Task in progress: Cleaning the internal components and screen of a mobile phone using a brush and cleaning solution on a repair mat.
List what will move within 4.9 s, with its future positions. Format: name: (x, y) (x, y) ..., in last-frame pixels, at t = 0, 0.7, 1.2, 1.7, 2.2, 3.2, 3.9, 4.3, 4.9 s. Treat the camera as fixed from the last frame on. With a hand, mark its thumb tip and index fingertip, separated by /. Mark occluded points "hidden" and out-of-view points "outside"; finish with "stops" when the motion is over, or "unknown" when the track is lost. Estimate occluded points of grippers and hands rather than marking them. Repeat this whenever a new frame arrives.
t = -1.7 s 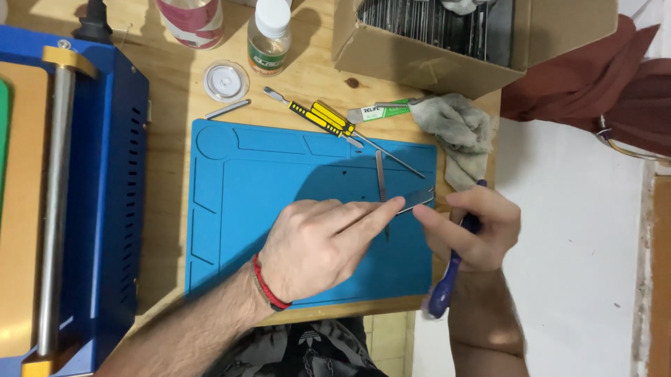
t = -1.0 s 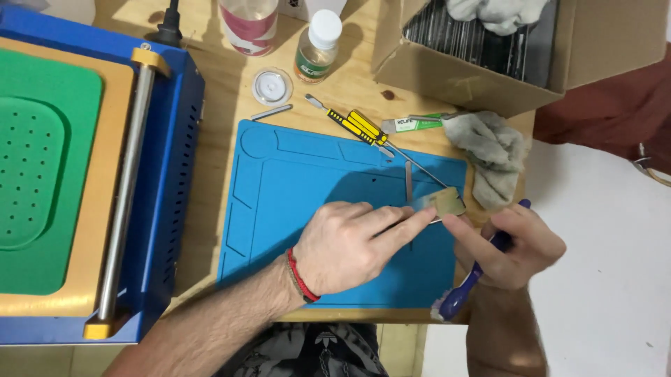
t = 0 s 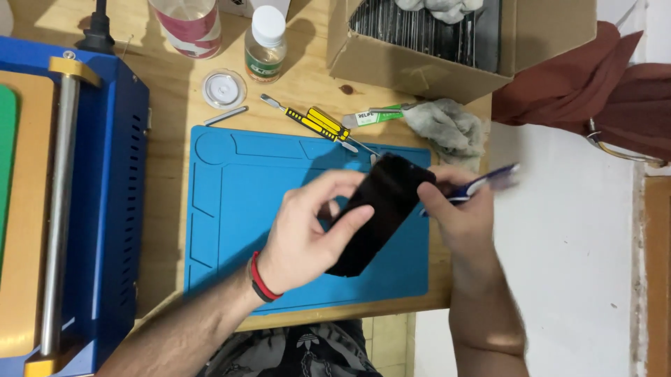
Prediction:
black phone screen: (377, 216) (359, 256) (359, 254) (359, 255) (354, 252) (358, 250) (354, 245) (364, 219) (339, 197)
purple and white toothbrush: (469, 190) (463, 184) (422, 202) (438, 185) (427, 191) (427, 183) (422, 184) (441, 200) (422, 183)
left hand: (369, 208)/(371, 187) (378, 225)/(384, 228) (376, 228)/(381, 232) (370, 225)/(376, 229) (369, 219)/(384, 212) (372, 223)/(375, 233) (366, 214)/(377, 210) (357, 189)/(370, 164) (357, 192)/(344, 175)
right hand: (420, 186)/(420, 181) (496, 192)/(435, 181) (395, 199)/(415, 196) (386, 198)/(416, 193) (388, 193)/(414, 186) (385, 184)/(414, 179) (392, 163)/(415, 176) (396, 206)/(401, 201) (388, 184)/(379, 181)

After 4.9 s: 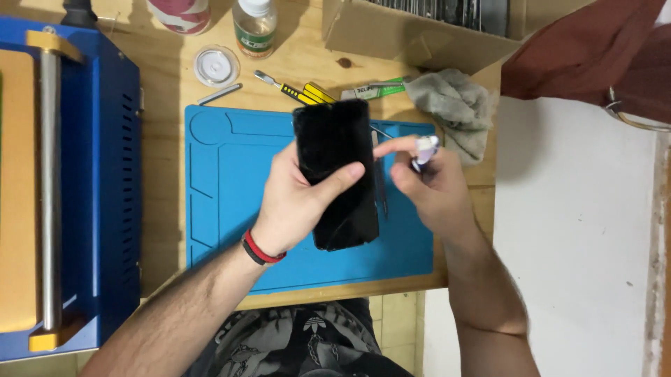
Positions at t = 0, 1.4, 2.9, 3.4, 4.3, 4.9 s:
black phone screen: (338, 175) (369, 234) (343, 216) (356, 224) (354, 219) (345, 220)
purple and white toothbrush: (423, 157) (442, 173) (432, 160) (469, 210) (479, 196) (454, 199)
left hand: (356, 169)/(343, 152) (389, 228)/(377, 213) (369, 181)/(375, 159) (377, 204)/(387, 185) stops
right hand: (388, 160)/(379, 157) (390, 190)/(402, 200) (406, 151)/(422, 165) (400, 213)/(407, 207) (413, 191)/(411, 195) (395, 191)/(402, 196)

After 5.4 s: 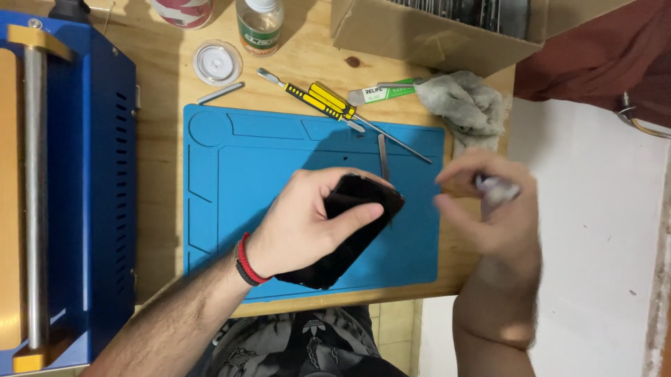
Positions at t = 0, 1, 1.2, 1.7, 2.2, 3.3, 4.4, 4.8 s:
black phone screen: (342, 230) (342, 228) (343, 232) (365, 229) (363, 218) (339, 238) (340, 232) (318, 154)
purple and white toothbrush: (491, 185) (456, 174) (482, 143) (414, 194) (427, 199) (485, 153) (489, 150) (417, 184)
left hand: (380, 205)/(392, 193) (382, 203)/(392, 186) (385, 212)/(396, 195) (385, 225)/(373, 238) (386, 218)/(360, 233) (379, 209)/(387, 214) (372, 193)/(375, 196) (253, 119)/(296, 117)
right hand: (435, 196)/(438, 181) (422, 180)/(432, 178) (447, 136)/(455, 152) (390, 198)/(426, 183) (404, 193)/(431, 193) (479, 139)/(481, 160) (483, 130)/(483, 149) (368, 196)/(396, 202)

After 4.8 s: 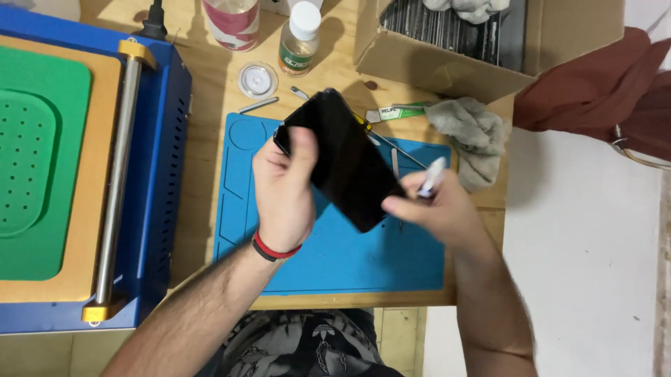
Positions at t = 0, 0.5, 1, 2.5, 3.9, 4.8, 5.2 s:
black phone screen: (342, 159) (394, 231) (386, 225) (372, 216) (333, 181) (345, 192) (348, 196)
purple and white toothbrush: (429, 184) (470, 179) (465, 175) (428, 144) (393, 116) stops
metal tweezers: (396, 175) (396, 175) (396, 175) (396, 175) (403, 167) (376, 119) (374, 116)
yellow-handled screwdriver: (372, 133) (372, 133) (372, 133) (372, 133) (372, 133) (372, 133) (355, 116)
yellow and black double-ended pry tool: (301, 94) (301, 94) (301, 94) (301, 94) (301, 94) (301, 94) (326, 115)
left hand: (294, 124)/(327, 125) (404, 216)/(405, 191) (410, 207)/(395, 206) (392, 194)/(391, 181) (335, 141)/(328, 135) (353, 152)/(348, 146) (359, 150)/(352, 145)
right hand: (382, 201)/(407, 208) (421, 195)/(434, 183) (480, 161)/(440, 167) (425, 140)/(415, 139) (408, 175)/(409, 178) (395, 138)/(393, 138) (386, 129)/(381, 137)

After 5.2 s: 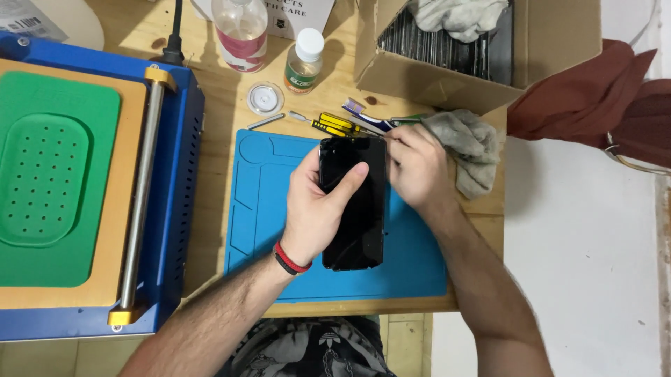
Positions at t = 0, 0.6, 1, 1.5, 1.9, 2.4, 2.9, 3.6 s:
black phone screen: (353, 203) (371, 218) (381, 219) (378, 218) (381, 222) (377, 229) stops
left hand: (363, 160)/(356, 156) (391, 195)/(386, 186) (399, 200)/(397, 191) (393, 197)/(391, 189) (394, 199)/(394, 186) (401, 209)/(401, 203) (397, 216)/(401, 207) (398, 208)/(398, 197)
right hand: (386, 141)/(382, 148) (395, 184)/(397, 180) (430, 182)/(414, 181) (429, 181)/(420, 173) (430, 173)/(417, 163) (439, 192)/(428, 198) (421, 205)/(419, 205) (444, 187)/(430, 194)

